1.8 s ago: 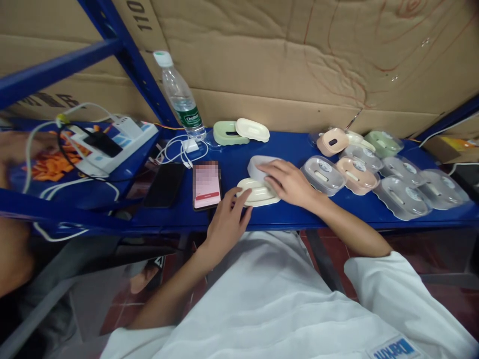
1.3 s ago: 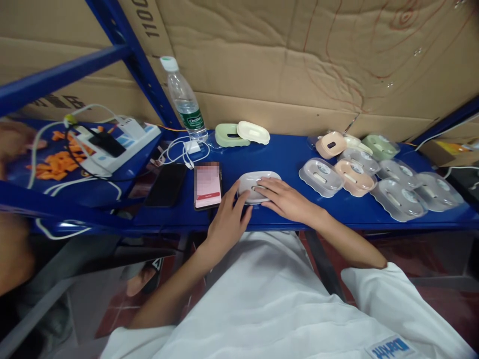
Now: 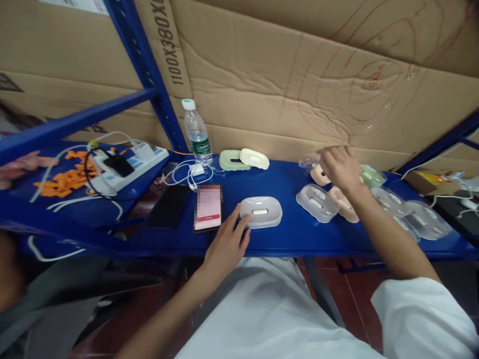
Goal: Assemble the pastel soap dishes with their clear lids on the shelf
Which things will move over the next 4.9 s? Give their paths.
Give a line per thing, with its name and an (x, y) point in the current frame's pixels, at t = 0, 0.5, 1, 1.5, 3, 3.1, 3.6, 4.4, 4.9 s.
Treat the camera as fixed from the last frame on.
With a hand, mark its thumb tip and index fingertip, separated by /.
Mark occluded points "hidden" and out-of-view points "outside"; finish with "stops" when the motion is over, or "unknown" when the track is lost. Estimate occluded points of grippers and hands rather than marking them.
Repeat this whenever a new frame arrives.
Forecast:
grey soap dish: (260, 211) (258, 219) (257, 233) (257, 224) (256, 220) (256, 220) (262, 199) stops
clear oval lid: (311, 161) (258, 213) (255, 222) (255, 220) (255, 217) (255, 216) (263, 195) stops
peach soap dish: (320, 175) (320, 175) (320, 175) (320, 175) (320, 175) (320, 175) (320, 175) (320, 169) (301, 189)
grey soap dish: (317, 203) (317, 203) (317, 203) (317, 203) (317, 203) (317, 203) (307, 202) (291, 185) (291, 185)
clear oval lid: (319, 198) (319, 198) (319, 198) (319, 198) (319, 198) (319, 198) (309, 195) (292, 180) (292, 180)
left hand: (247, 230)/(251, 215) (230, 223)/(229, 208) (241, 231)/(235, 209) (257, 241)/(258, 224) (252, 234)/(255, 218) (252, 234)/(255, 216) (253, 238)/(261, 218) stops
right hand: (320, 159)/(316, 156) (258, 224)/(253, 214) (257, 222)/(254, 211) (269, 233)/(258, 214) (275, 233)/(264, 217) (275, 231)/(264, 215) (303, 209)/(304, 188) (314, 171)/(319, 163) (300, 205)/(291, 192)

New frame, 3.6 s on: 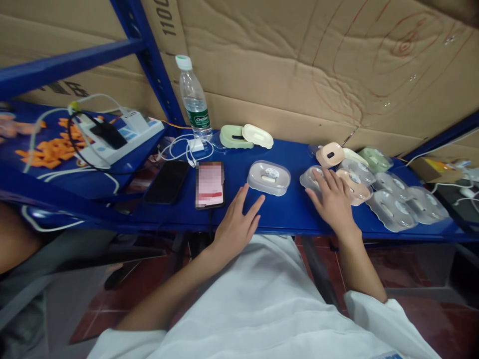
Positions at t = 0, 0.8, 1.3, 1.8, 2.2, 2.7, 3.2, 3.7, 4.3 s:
peach soap dish: (330, 155) (326, 151) (308, 170) (282, 199) (283, 217) (276, 208) (275, 205) (264, 195) (272, 199)
cream oval tray: (257, 136) (257, 136) (257, 136) (257, 136) (257, 136) (265, 139) (266, 148) (306, 197) (274, 219)
grey soap dish: (316, 182) (301, 164) stops
clear oval lid: (316, 177) (302, 159) stops
left hand: (256, 216)/(264, 197) (256, 217)/(263, 201) (257, 216)/(263, 198) (266, 228)/(273, 207) (269, 232)/(265, 221) (264, 224)/(267, 211) (262, 222)/(266, 210) (255, 214)/(257, 201) (257, 218)/(260, 207)
right hand: (307, 191)/(310, 169) (320, 153)/(325, 145) (305, 186)/(296, 173) (286, 203)/(275, 193) (294, 144)/(289, 140) (274, 139)/(273, 140) (279, 153)/(273, 152) (318, 210)/(312, 205) (289, 220)/(284, 218)

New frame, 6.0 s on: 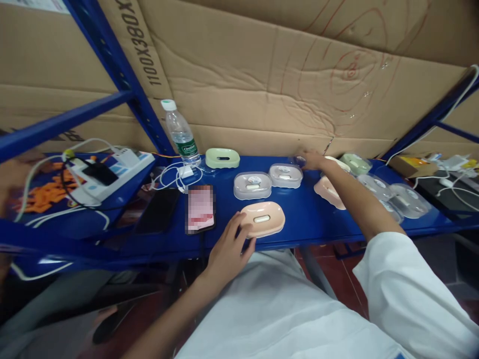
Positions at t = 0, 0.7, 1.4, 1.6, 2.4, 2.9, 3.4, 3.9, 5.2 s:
peach soap dish: (262, 218) (259, 217) (249, 211) (249, 207) (267, 183) (276, 179) stops
clear oval lid: (302, 160) (287, 177) (250, 207) (251, 203) (268, 178) (276, 175) stops
green soap dish: (222, 159) (222, 159) (222, 159) (222, 159) (222, 159) (222, 159) (222, 159) (222, 159) (249, 214)
cream oval tray: (338, 164) (338, 164) (338, 164) (338, 164) (338, 164) (328, 158) (320, 157) (262, 176) hidden
left hand: (251, 238)/(254, 229) (248, 235)/(240, 213) (244, 235)/(243, 214) (245, 235)/(245, 215) (246, 236)/(249, 224) (246, 236)/(250, 226) (247, 237)/(252, 227) (243, 211)/(246, 201) (245, 233)/(254, 224)
right hand: (301, 171)/(295, 157) (288, 191)/(285, 168) (255, 227)/(245, 206) (254, 221)/(245, 199) (274, 194)/(269, 177) (317, 160)/(319, 155) (312, 152)/(315, 152) (274, 195)/(267, 194) (263, 228)/(251, 217)

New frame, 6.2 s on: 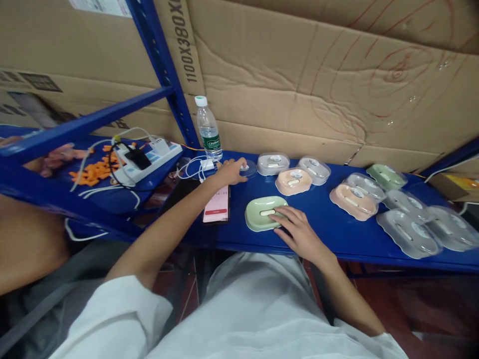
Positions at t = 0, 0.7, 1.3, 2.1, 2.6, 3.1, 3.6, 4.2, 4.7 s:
green soap dish: (266, 213) (272, 211) (270, 208) (270, 213) (270, 216) (273, 214) (272, 214) (266, 202) (259, 186)
clear oval lid: (246, 169) (273, 207) (272, 205) (271, 209) (271, 212) (274, 210) (273, 210) (267, 198) (260, 181)
left hand: (246, 180)/(244, 168) (272, 226)/(273, 205) (266, 221)/(268, 202) (272, 229)/(267, 205) (269, 233)/(267, 202) (270, 233)/(265, 198) (269, 230)/(265, 200) (259, 210)/(264, 198) (257, 190)/(255, 181)
right hand: (276, 231)/(268, 219) (279, 224)/(277, 203) (282, 223)/(282, 200) (280, 226)/(274, 204) (278, 227)/(275, 209) (286, 217)/(284, 205) (283, 219)/(282, 201) (279, 205)/(271, 189) (296, 190)/(290, 175)

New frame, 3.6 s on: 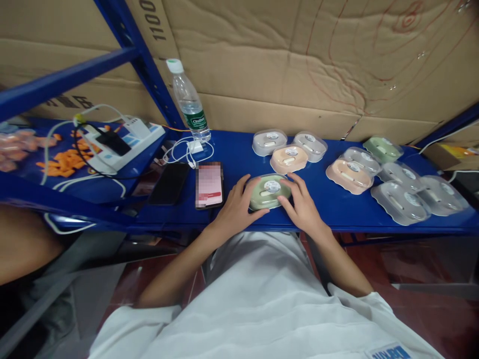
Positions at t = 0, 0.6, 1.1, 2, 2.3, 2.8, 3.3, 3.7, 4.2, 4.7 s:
peach soap dish: (289, 160) (289, 160) (286, 159) (281, 159) (282, 158) (298, 159) (309, 166) stops
green soap dish: (269, 192) (268, 180) (263, 160) (258, 176) (255, 175) (271, 153) (254, 162) (256, 169) stops
clear oval lid: (269, 188) (262, 177) (254, 160) (233, 149) stops
left hand: (266, 209)/(260, 179) (255, 190)/(260, 178) (252, 170)/(249, 160) (264, 189)/(261, 183) (262, 186)/(265, 180) (259, 166)/(259, 160) (255, 171)/(257, 166) (256, 149)/(261, 139) (268, 141)/(266, 132) (262, 141)/(265, 131)
right hand: (279, 197)/(278, 179) (275, 184)/(266, 167) (293, 167)/(286, 152) (281, 167)/(281, 156) (282, 169)/(281, 161) (293, 153)/(287, 145) (304, 140)/(302, 133) (310, 140)/(309, 133) (301, 153)/(299, 148) (302, 142)/(302, 140)

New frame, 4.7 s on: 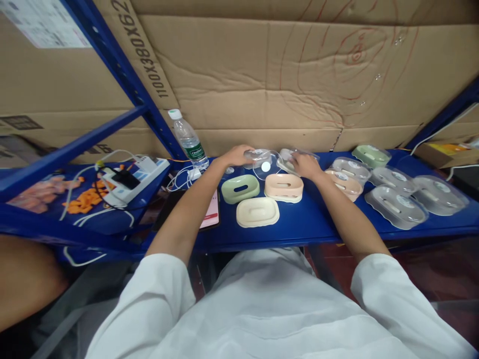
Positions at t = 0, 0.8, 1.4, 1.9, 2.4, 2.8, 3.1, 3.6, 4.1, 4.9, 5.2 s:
grey soap dish: (257, 160) (261, 161) (263, 161) (259, 148) (261, 165) stops
peach soap dish: (284, 185) (284, 185) (284, 185) (303, 188) (288, 194) (295, 195) (290, 161) (280, 152) stops
green soap dish: (240, 188) (240, 188) (240, 188) (240, 188) (240, 188) (251, 189) (259, 181) (259, 181) (255, 180) (243, 156) (238, 155)
cream oval tray: (257, 212) (257, 212) (257, 212) (257, 212) (261, 217) (269, 218) (270, 215) (268, 209) (261, 207) (260, 198) (254, 167)
grey soap dish: (297, 160) (312, 157) stops
clear oval lid: (299, 155) (331, 152) stops
cream oval tray: (285, 166) (285, 163) (285, 163) (296, 164) stops
left hand: (254, 162)/(256, 153) (260, 171)/(264, 164) (261, 168)/(265, 164) (256, 156)/(261, 152) (252, 222)/(258, 199) (254, 232)/(262, 214) (259, 230)/(264, 214) (258, 224)/(264, 200) (253, 195)/(256, 187) (231, 162)/(236, 157) (219, 170)/(223, 167)
right hand: (290, 159)/(291, 156) (287, 171)/(284, 166) (285, 164)/(278, 160) (277, 205)/(271, 190) (287, 211)/(281, 200) (291, 211)/(288, 200) (288, 177)/(284, 166) (268, 211)/(266, 200) (267, 221)/(260, 214) (265, 213)/(261, 206) (256, 183)/(255, 176)

